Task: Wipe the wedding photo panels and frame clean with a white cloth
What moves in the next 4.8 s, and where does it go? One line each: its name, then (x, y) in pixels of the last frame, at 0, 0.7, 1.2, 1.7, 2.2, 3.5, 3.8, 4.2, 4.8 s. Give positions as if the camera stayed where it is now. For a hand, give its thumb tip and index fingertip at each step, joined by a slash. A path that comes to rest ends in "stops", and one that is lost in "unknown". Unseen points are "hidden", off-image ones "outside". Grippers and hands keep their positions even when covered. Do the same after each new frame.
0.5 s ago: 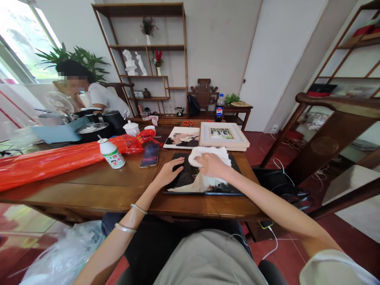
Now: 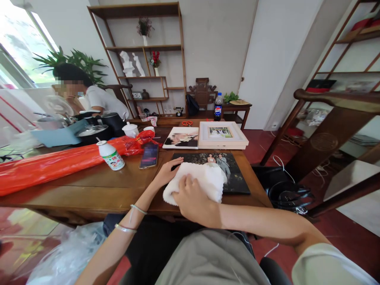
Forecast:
white cloth: (195, 180) (208, 168) (203, 164) (206, 162) (204, 169) (213, 155) (212, 168) (217, 164) (212, 179)
right hand: (178, 197)/(179, 192) (202, 181)/(195, 176) (199, 182)/(190, 177) (202, 177)/(194, 172) (201, 190)/(191, 185) (210, 167)/(204, 164) (211, 188)/(201, 184) (216, 177)/(208, 174) (213, 203)/(203, 199)

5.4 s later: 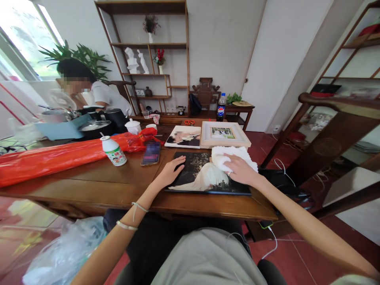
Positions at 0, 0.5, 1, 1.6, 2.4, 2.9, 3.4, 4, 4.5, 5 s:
white cloth: (232, 159) (224, 171) (226, 172) (228, 155) (226, 157) (220, 168) (222, 162) (223, 158) (209, 173) (213, 159)
right hand: (230, 171)/(223, 169) (223, 189)/(216, 188) (228, 191)/(221, 191) (223, 163)/(220, 162) (220, 167)/(217, 165) (218, 185)/(211, 184) (219, 174)/(212, 170) (219, 169)/(213, 167) (208, 193)/(199, 189) (207, 170)/(200, 165)

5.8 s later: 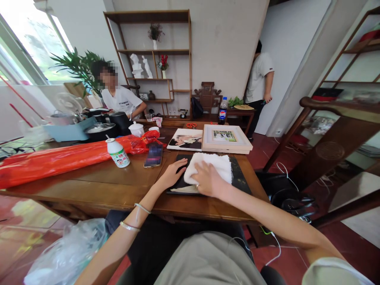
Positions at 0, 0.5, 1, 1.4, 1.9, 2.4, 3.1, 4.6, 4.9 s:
white cloth: (208, 168) (204, 174) (192, 154) (210, 157) (208, 179) (206, 165) (208, 158) (211, 164) (211, 164)
right hand: (198, 184)/(193, 178) (193, 194)/(188, 187) (185, 156)/(182, 152) (206, 162)/(201, 159) (204, 202)/(195, 195) (199, 179)/(192, 173) (198, 168)/(197, 164) (204, 175)/(199, 170) (204, 176)/(199, 172)

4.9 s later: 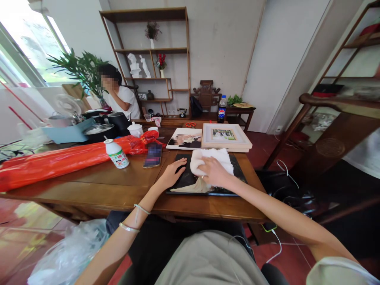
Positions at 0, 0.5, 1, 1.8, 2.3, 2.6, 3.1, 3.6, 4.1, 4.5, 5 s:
white cloth: (211, 163) (213, 163) (207, 179) (212, 176) (224, 155) (223, 170) (229, 157) (222, 188) (232, 160) (213, 176) (215, 167)
right hand: (204, 175)/(198, 171) (205, 176)/(201, 171) (203, 203)/(196, 197) (211, 198)/(201, 194) (215, 163)/(216, 162) (220, 188)/(212, 185) (221, 165)/(221, 163) (219, 216)/(210, 208) (227, 168)/(222, 165) (209, 202)/(201, 194) (206, 183)/(202, 177)

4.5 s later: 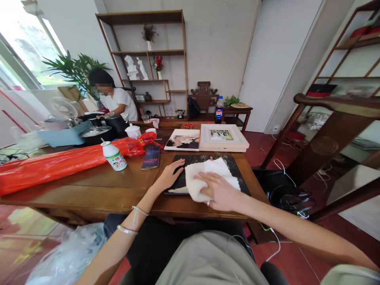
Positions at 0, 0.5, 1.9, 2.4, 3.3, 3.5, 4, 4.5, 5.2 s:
white cloth: (210, 177) (212, 167) (195, 157) (203, 157) (207, 172) (196, 160) (198, 175) (268, 142) (299, 149)
dark wedding photo panel with white back: (205, 175) (204, 174) (204, 174) (204, 175) (204, 175) (203, 174) (204, 176) (221, 141) (209, 166)
left hand: (184, 168)/(187, 163) (183, 168)/(187, 164) (182, 167)/(187, 165) (182, 167)/(186, 163) (176, 161)/(177, 155) (168, 157)/(168, 154) (156, 156)/(155, 151) (183, 169)/(175, 159) (173, 163)/(176, 164)
right hand: (207, 202)/(199, 194) (204, 184)/(200, 177) (184, 158)/(183, 154) (196, 161)/(193, 156) (203, 191)/(196, 185) (189, 168)/(184, 165) (194, 201)/(187, 194) (232, 149)/(241, 143) (277, 155)/(302, 149)

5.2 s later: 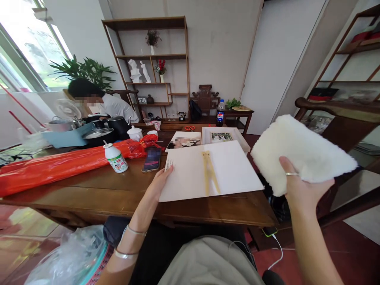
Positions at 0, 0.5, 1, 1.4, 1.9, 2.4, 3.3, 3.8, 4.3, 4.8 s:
white cloth: (299, 154) (236, 173) (232, 175) (232, 176) (238, 166) (232, 168) (227, 166) (227, 171) (231, 182) (223, 165)
dark wedding photo panel with white back: (210, 170) (206, 178) stops
left hand: (174, 167)/(176, 168) (178, 169)/(179, 172) (183, 179)/(175, 171) (182, 180)/(175, 171) (184, 176)/(186, 166) (180, 171)/(185, 166) stops
right hand: (278, 161)/(302, 154) (236, 186)/(237, 196) (234, 190)/(229, 193) (234, 190)/(230, 193) (238, 180)/(232, 182) (224, 180)/(222, 176) (222, 178)/(218, 176) (219, 182)/(219, 182) (231, 197)/(219, 196) (214, 172)/(212, 173)

